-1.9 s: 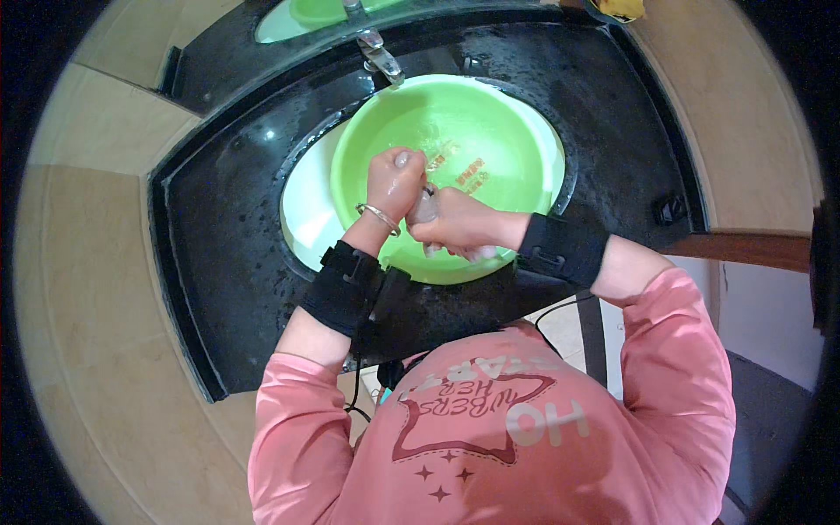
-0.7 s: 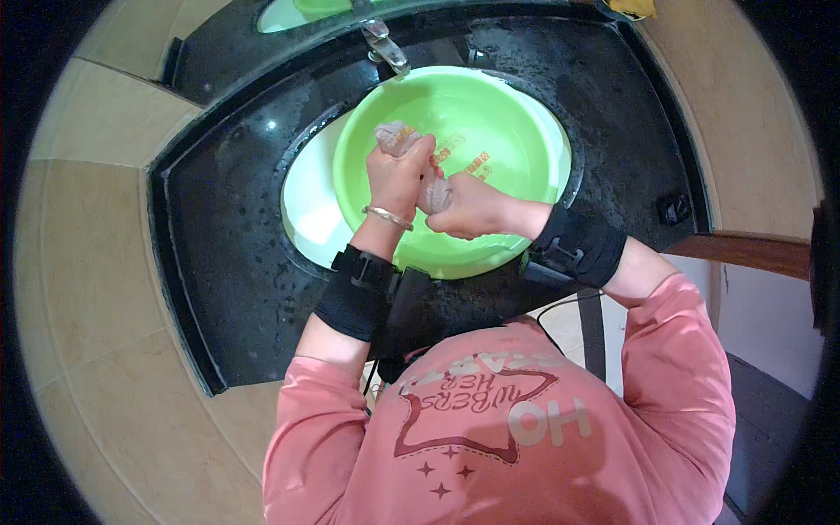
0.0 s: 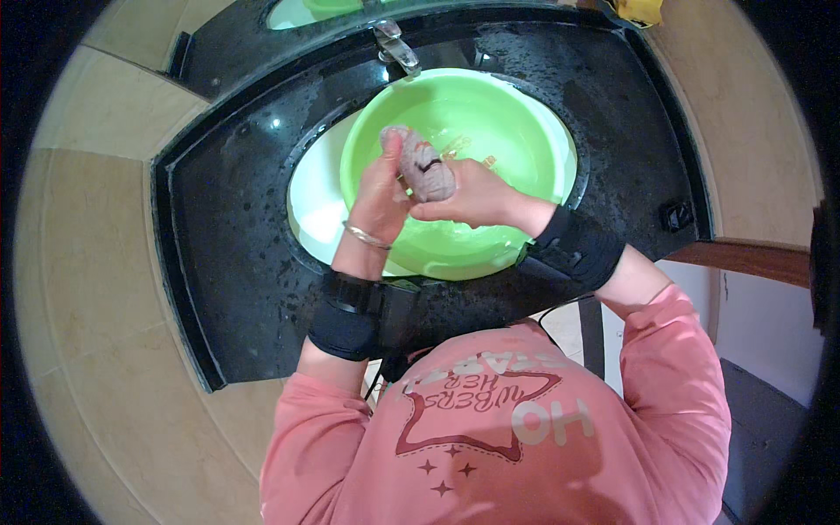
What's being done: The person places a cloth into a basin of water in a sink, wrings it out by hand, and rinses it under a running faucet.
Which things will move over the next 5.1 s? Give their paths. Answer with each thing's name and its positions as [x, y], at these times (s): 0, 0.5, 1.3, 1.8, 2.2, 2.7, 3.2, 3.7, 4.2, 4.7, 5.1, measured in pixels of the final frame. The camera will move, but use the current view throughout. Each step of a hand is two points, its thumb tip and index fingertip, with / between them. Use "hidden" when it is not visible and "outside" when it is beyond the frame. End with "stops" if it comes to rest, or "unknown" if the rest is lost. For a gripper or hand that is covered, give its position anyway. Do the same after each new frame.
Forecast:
pale pinkish-gray cloth: [429, 177] [438, 208] [422, 192] [443, 205] [431, 197] [432, 213] [426, 197] [433, 215] [429, 204] [430, 225] [415, 206]
left hand: [394, 134]/[415, 138] [427, 143]/[432, 167] [355, 138]/[380, 146] [403, 142]/[414, 157] [386, 142]/[397, 153] [387, 145]/[404, 164] [371, 147]/[398, 152] [384, 136]/[407, 174] [401, 139]/[406, 164] [371, 152]/[403, 172] [380, 150]/[394, 171]
right hand: [420, 210]/[435, 198] [433, 238]/[446, 244] [439, 197]/[444, 173] [446, 237]/[457, 238] [438, 221]/[444, 212] [440, 247]/[446, 244] [436, 228]/[442, 187] [438, 243]/[428, 244] [424, 233]/[435, 229] [424, 254]/[423, 244] [424, 235]/[434, 219]

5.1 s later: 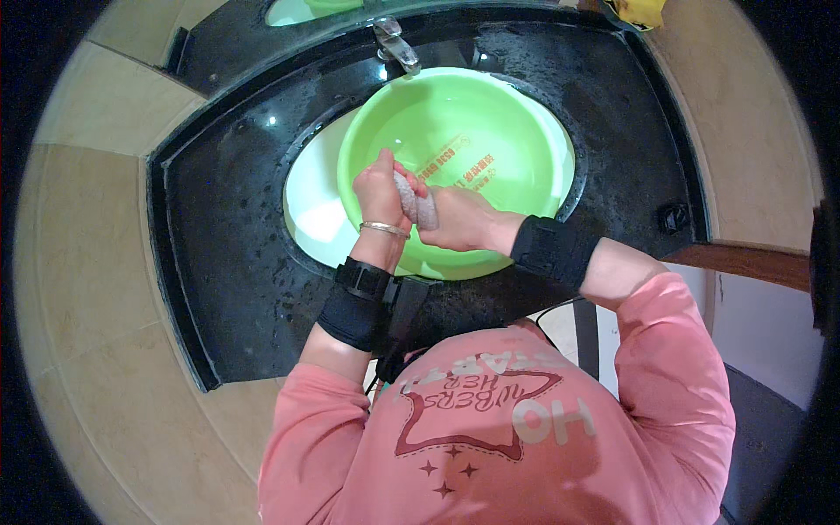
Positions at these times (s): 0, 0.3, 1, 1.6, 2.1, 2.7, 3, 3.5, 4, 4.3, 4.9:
pale pinkish-gray cloth: [419, 206] [416, 195] [341, 277] [311, 301] [320, 302] [368, 322] [380, 330] [325, 289] [332, 279] [321, 273] [306, 283]
green plastic basin: [451, 171] [451, 171] [434, 183] [374, 217] [381, 227] [431, 243] [444, 254] [390, 208] [383, 209] [362, 208] [352, 225]
chrome faucet handle: [387, 29] [387, 29] [387, 29] [387, 29] [387, 29] [387, 29] [387, 29] [387, 29] [388, 34] [380, 38] [374, 48]
left hand: [384, 149]/[398, 170] [358, 160]/[391, 160] [343, 256]/[348, 241] [317, 289]/[320, 265] [327, 297]/[333, 275] [376, 316]/[393, 313] [388, 328]/[412, 323] [340, 287]/[338, 269] [344, 279]/[336, 265] [333, 272]/[325, 258] [318, 282]/[312, 267]
right hand: [428, 235]/[437, 220] [423, 234]/[434, 203] [529, 156]/[544, 147] [467, 146]/[465, 140] [449, 131]/[451, 134] [452, 76]/[466, 95] [444, 81]/[476, 108] [502, 164]/[502, 157] [314, 63]/[333, 37] [322, 64]/[334, 59] [396, 117]/[442, 114]

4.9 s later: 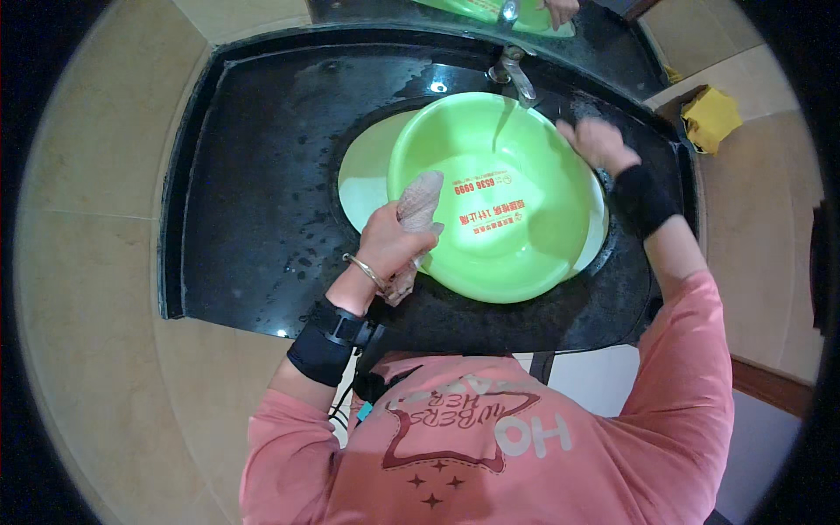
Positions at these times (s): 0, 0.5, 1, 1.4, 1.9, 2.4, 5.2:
pale pinkish-gray cloth: [413, 232] [428, 228] [460, 284] [474, 310] [432, 256] [419, 236] [438, 308]
green plastic basin: [491, 197] [501, 195] [571, 226] [603, 250] [540, 211] [483, 198] [486, 193]
left hand: [437, 236]/[422, 219] [452, 237]/[437, 204] [480, 292]/[490, 275] [490, 314]/[506, 304] [456, 265]/[459, 240] [444, 238]/[433, 211] [456, 236]/[446, 227]
right hand: [556, 126]/[582, 144] [608, 165]/[607, 171] [690, 128]/[686, 151] [691, 125]/[680, 143] [660, 162]/[643, 152] [590, 205]/[595, 185] [505, 256]/[493, 236]

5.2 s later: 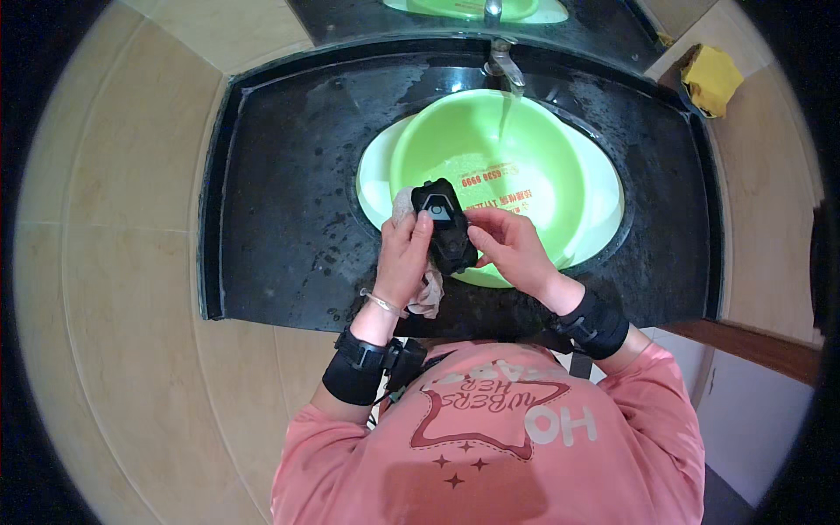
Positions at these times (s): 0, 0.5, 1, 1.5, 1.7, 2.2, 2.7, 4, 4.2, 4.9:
pale pinkish-gray cloth: [425, 286] [418, 306] [394, 275] [409, 272] [407, 277] [368, 277] [367, 270] [367, 276] [369, 276] [375, 272]
black handheld device: [444, 226] [422, 239] [370, 219] [387, 212] [381, 218] [341, 233] [341, 224] [344, 229] [347, 230] [353, 224]
left hand: [431, 222]/[426, 217] [422, 251]/[421, 234] [372, 227]/[375, 216] [388, 221]/[392, 207] [385, 225]/[388, 212] [342, 237]/[343, 225] [340, 229]/[344, 219] [345, 236]/[347, 225] [348, 237]/[349, 225] [354, 232]/[357, 222]
right hand: [471, 232]/[463, 218] [475, 247]/[468, 233] [580, 231]/[597, 202] [591, 200]/[601, 165] [566, 86]/[567, 75] [471, 47]/[487, 54] [470, 42]/[481, 49] [475, 49]/[480, 51] [478, 48]/[483, 51] [479, 53]/[486, 55]

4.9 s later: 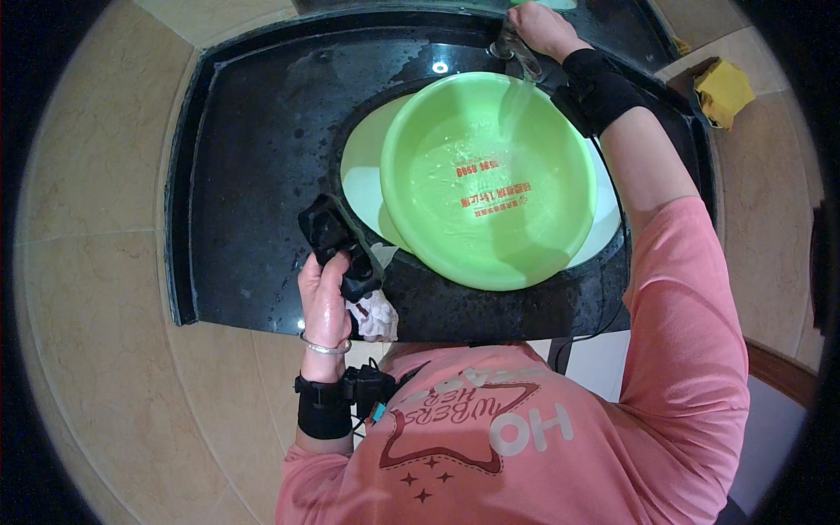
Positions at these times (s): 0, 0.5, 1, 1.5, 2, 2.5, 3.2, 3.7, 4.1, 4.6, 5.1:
pale pinkish-gray cloth: [373, 312] [368, 307] [361, 329] [372, 325] [380, 324] [391, 314] [387, 314] [390, 312] [390, 311] [396, 302] [436, 261]
black handheld device: [341, 245] [336, 241] [330, 264] [342, 259] [348, 257] [359, 245] [355, 245] [358, 244] [358, 242] [364, 230] [405, 178]
chrome faucet handle: [513, 24] [509, 22] [509, 26] [513, 26] [511, 26] [515, 24] [515, 24] [515, 25] [516, 23] [521, 30] [537, 27]
left hand: [343, 256]/[347, 242] [338, 251]/[342, 236] [330, 272]/[334, 255] [343, 269]/[347, 251] [349, 266]/[354, 252] [359, 255]/[366, 239] [349, 256]/[359, 238] [351, 253]/[362, 236] [352, 252]/[363, 234] [359, 238]/[369, 222] [408, 190]/[416, 174]
right hand: [516, 27]/[524, 31] [506, 15]/[516, 23] [503, 20]/[512, 27] [507, 16]/[516, 26] [518, 31]/[524, 35] [520, 27]/[527, 34] [517, 21]/[523, 28] [517, 26]/[523, 27] [518, 20]/[523, 27] [522, 28]/[530, 15] [627, 207]/[618, 214]

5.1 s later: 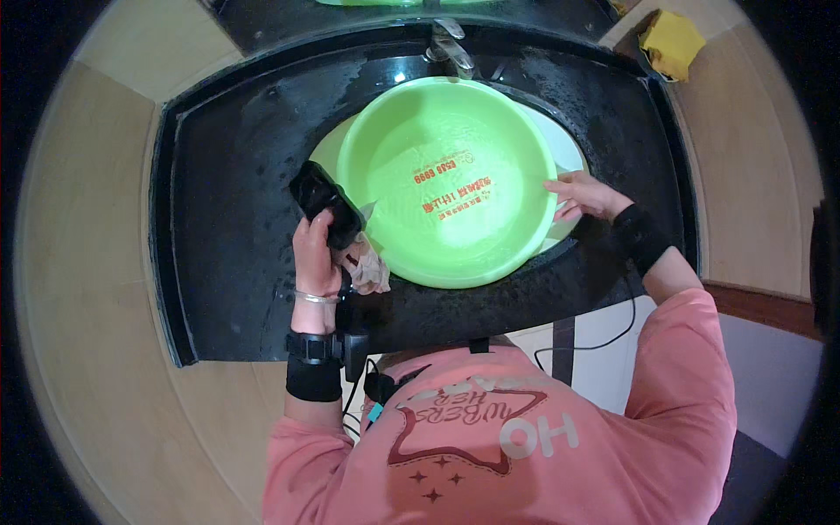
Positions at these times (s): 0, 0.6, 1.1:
pale pinkish-gray cloth: [362, 265] [446, 228] [516, 155]
green plastic basin: [448, 182] [514, 171] [551, 145]
black handheld device: [325, 205] [405, 169] [487, 106]
left hand: [329, 214]/[335, 199] [409, 173]/[413, 159] [489, 109]/[493, 106]
right hand: [547, 182]/[547, 190] [595, 191]/[574, 173] [613, 167]/[593, 159]

